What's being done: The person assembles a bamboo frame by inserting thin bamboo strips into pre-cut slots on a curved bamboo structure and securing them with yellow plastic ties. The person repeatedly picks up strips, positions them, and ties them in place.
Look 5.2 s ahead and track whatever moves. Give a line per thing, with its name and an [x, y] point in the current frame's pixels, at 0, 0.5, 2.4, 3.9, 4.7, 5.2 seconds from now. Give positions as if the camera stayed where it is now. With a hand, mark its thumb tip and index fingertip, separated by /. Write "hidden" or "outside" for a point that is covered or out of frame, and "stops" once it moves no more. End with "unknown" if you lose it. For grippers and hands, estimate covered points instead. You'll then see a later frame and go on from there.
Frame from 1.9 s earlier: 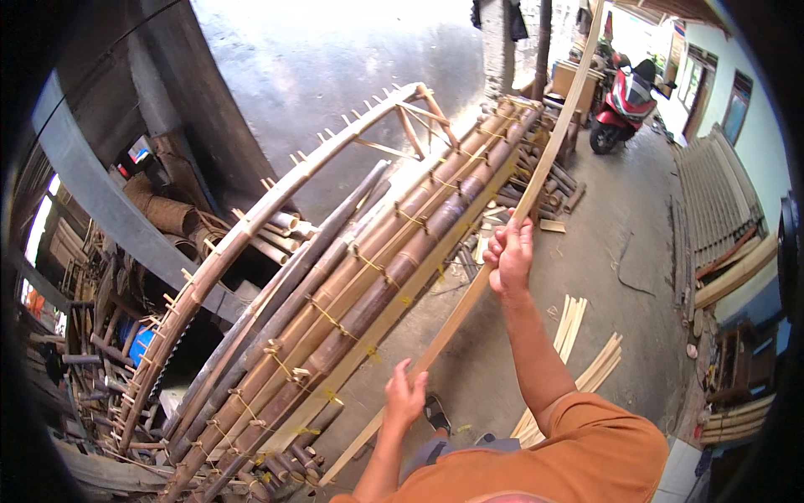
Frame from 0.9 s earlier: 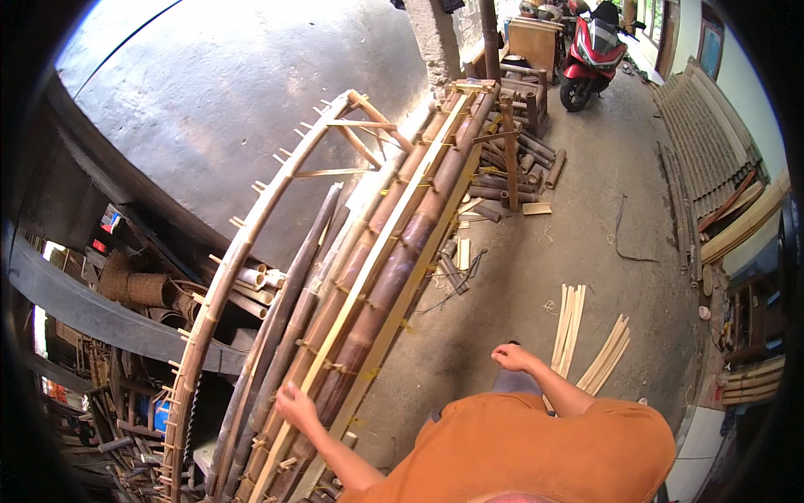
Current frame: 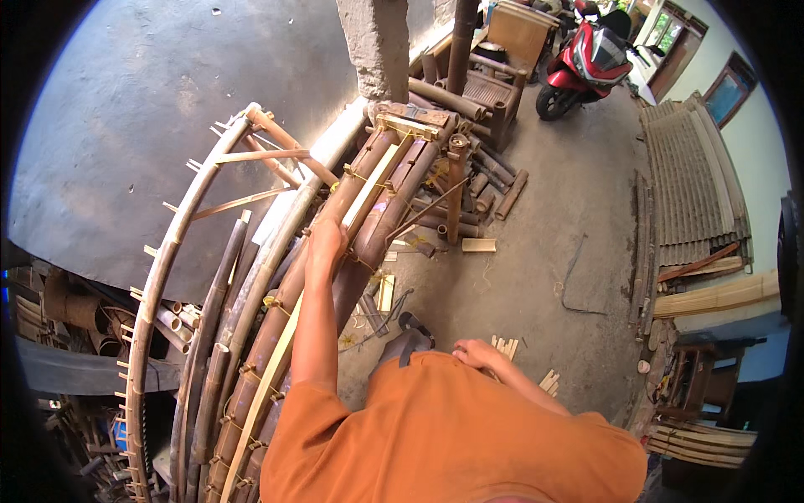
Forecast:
long thin bamboo strip: [286, 340] [293, 340] [295, 338] hidden [266, 407] [268, 405]
yellow plastic tie: hidden [369, 184] [403, 133] [389, 143] [364, 180] [364, 180]
yellow plastic tie: hidden hidden [380, 144] hidden [316, 232] [284, 282]
left hand: [343, 225]/[339, 223] [360, 206]/[358, 208] [403, 152]/[393, 151] [349, 134]/[345, 140] [340, 257]/[334, 257] [337, 260]/[335, 259]
right hand: [456, 352]/[458, 346] [423, 260]/[420, 259] [413, 118]/[404, 122] [438, 180]/[442, 180] [304, 234]/[307, 250] [288, 271]/[301, 266]

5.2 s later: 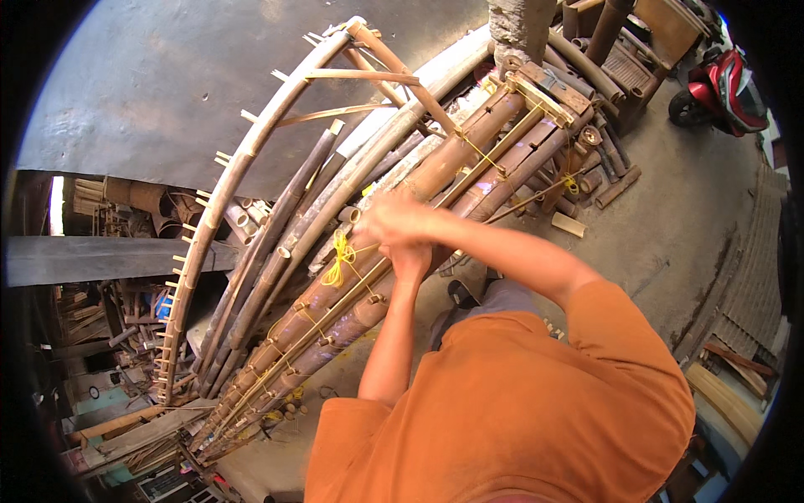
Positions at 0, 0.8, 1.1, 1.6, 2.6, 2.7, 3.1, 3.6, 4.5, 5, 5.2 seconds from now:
long thin bamboo strip: [314, 329] [258, 386] stops
yellow plastic tie: [358, 249] [430, 224] [414, 219] [405, 219] [419, 217] stops
yellow plastic tie: [358, 277] hidden hidden hidden [366, 282] [365, 288] [375, 265] [362, 277] stops
left hand: [422, 224]/[421, 221] [391, 228]/[401, 225] [379, 166]/[378, 173] [371, 170]/[364, 165] [360, 275]/[365, 275] [349, 269]/[359, 268] [305, 206]/[311, 206] [311, 307]/[314, 306] [283, 294]/[295, 292] [269, 303]/[258, 290] [273, 328]/[276, 319]
right hand: [365, 231]/[381, 224] [445, 293]/[462, 297] [424, 295]/[438, 300] [422, 295]/[426, 288] [374, 335]/[396, 334] [368, 341]/[392, 338] [519, 287]/[513, 295] [365, 333]/[348, 339] [344, 368]/[359, 371] [351, 365]/[346, 354] [353, 370]/[351, 358]

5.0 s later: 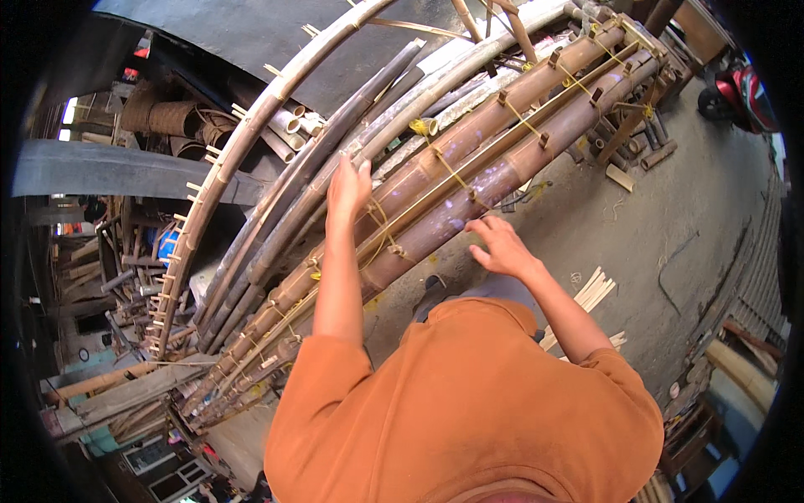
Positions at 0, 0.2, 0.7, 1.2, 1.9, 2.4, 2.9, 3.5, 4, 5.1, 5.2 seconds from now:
yellow plastic tie: [382, 226] [391, 228] [385, 219] [356, 227] [386, 231] [341, 297] [261, 283] [325, 291] [312, 296] stops
yellow plastic tie: hidden hidden [322, 294] [322, 294] [322, 294] [322, 294] [322, 294] [274, 307] [244, 314] [285, 323] [285, 323]
left hand: [367, 163]/[348, 152] [367, 196]/[370, 187] [321, 198]/[299, 184] [386, 227]/[389, 224] [360, 172]/[362, 170] [338, 287]/[336, 274] [329, 274]/[335, 267] [310, 218]/[311, 217] [294, 313]/[288, 301] [261, 281]/[261, 268] [242, 312]/[247, 306]
right hand: [475, 246]/[472, 231] [466, 263]/[465, 246] [409, 291]/[407, 286] [345, 188]/[367, 183] [426, 300]/[440, 293] [366, 283]/[356, 289] [282, 302]/[301, 307] [343, 339]/[347, 333] [244, 326]/[247, 335] [294, 383]/[290, 373] [285, 387]/[284, 380]

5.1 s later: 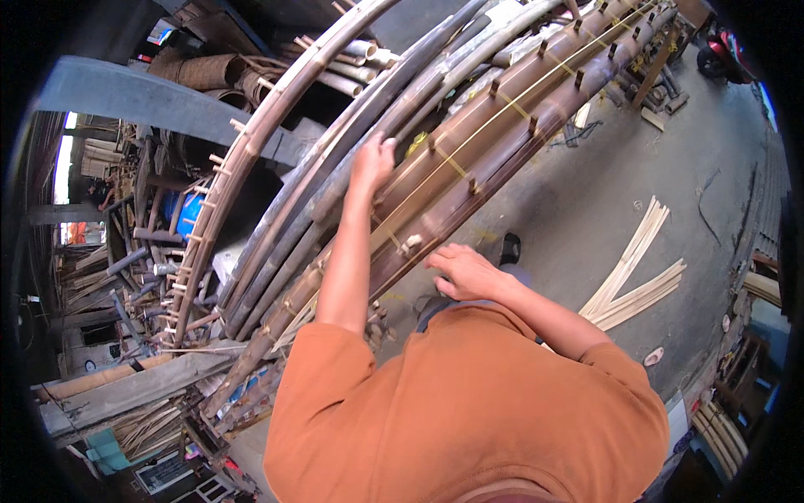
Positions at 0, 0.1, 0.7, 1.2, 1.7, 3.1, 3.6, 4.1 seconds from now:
yellow plastic tie: [387, 230] [391, 235] [335, 233] [386, 239] [388, 231] stops
yellow plastic tie: hidden hidden [329, 287] [332, 288] [335, 289] [348, 275] [252, 359] [281, 212]
left hand: [389, 140]/[382, 134] [353, 186]/[354, 186] [382, 226]/[383, 229] [330, 170]/[339, 169] [319, 269]/[320, 265] [295, 244]/[297, 242] [311, 319]/[305, 313] [307, 316]/[314, 308]
right hand: [440, 281]/[432, 266] [421, 294]/[415, 288] [322, 213]/[344, 222] [414, 298]/[433, 297] [362, 324]/[362, 320] [351, 349]/[353, 341] [245, 372]/[255, 368] [266, 284]/[272, 287]

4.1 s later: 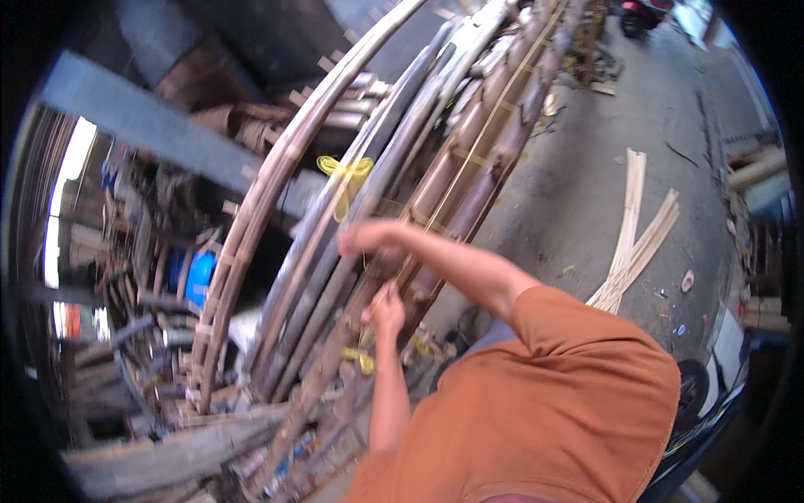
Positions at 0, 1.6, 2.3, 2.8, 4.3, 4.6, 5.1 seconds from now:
yellow plastic tie: [348, 182] [427, 166] stops
yellow plastic tie: hidden [400, 286] [408, 298] [413, 302] [397, 281] stops
yellow plastic tie: hidden [372, 345] [372, 345] [372, 345] [372, 344] [316, 340] [313, 360]
left hand: [393, 286]/[395, 282] [394, 289]/[397, 292] [371, 276]/[377, 274] [360, 260]/[366, 259] [366, 337]/[364, 332] [373, 333]/[367, 331] [363, 336]/[367, 332]
right hand: [343, 254]/[348, 257] [396, 309]/[416, 306] [439, 361]/[450, 361] [445, 364]/[456, 363] [406, 369]/[406, 367] [334, 370]/[340, 375] [331, 365]/[354, 364]

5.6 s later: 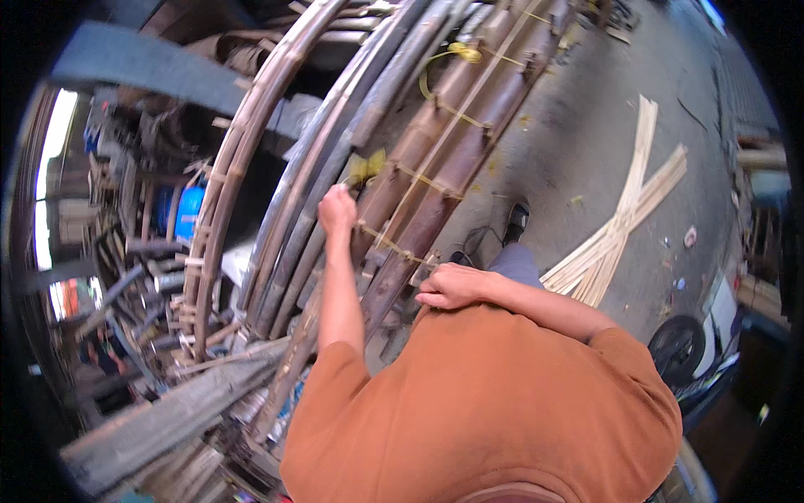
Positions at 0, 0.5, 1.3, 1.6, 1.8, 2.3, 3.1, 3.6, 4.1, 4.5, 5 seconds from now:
long thin bamboo strip: hidden hidden [608, 242] [653, 222] [700, 202] [673, 23] outside outside outside outside outside
left hand: [342, 184]/[342, 186] [480, 121]/[466, 110] [569, 204]/[557, 201] [584, 202]/[572, 201] [596, 190]/[584, 189] [641, 83]/[631, 73] [501, 8]/[488, 13] outside outside outside outside
right hand: [422, 302]/[437, 298] [551, 215]/[549, 218] [596, 252]/[597, 256] [644, 231]/[642, 233] [688, 212]/[685, 213] [678, 19]/[671, 14] [615, 34]/[609, 38] [651, 17]/[648, 19] outside/[634, 2] outside outside

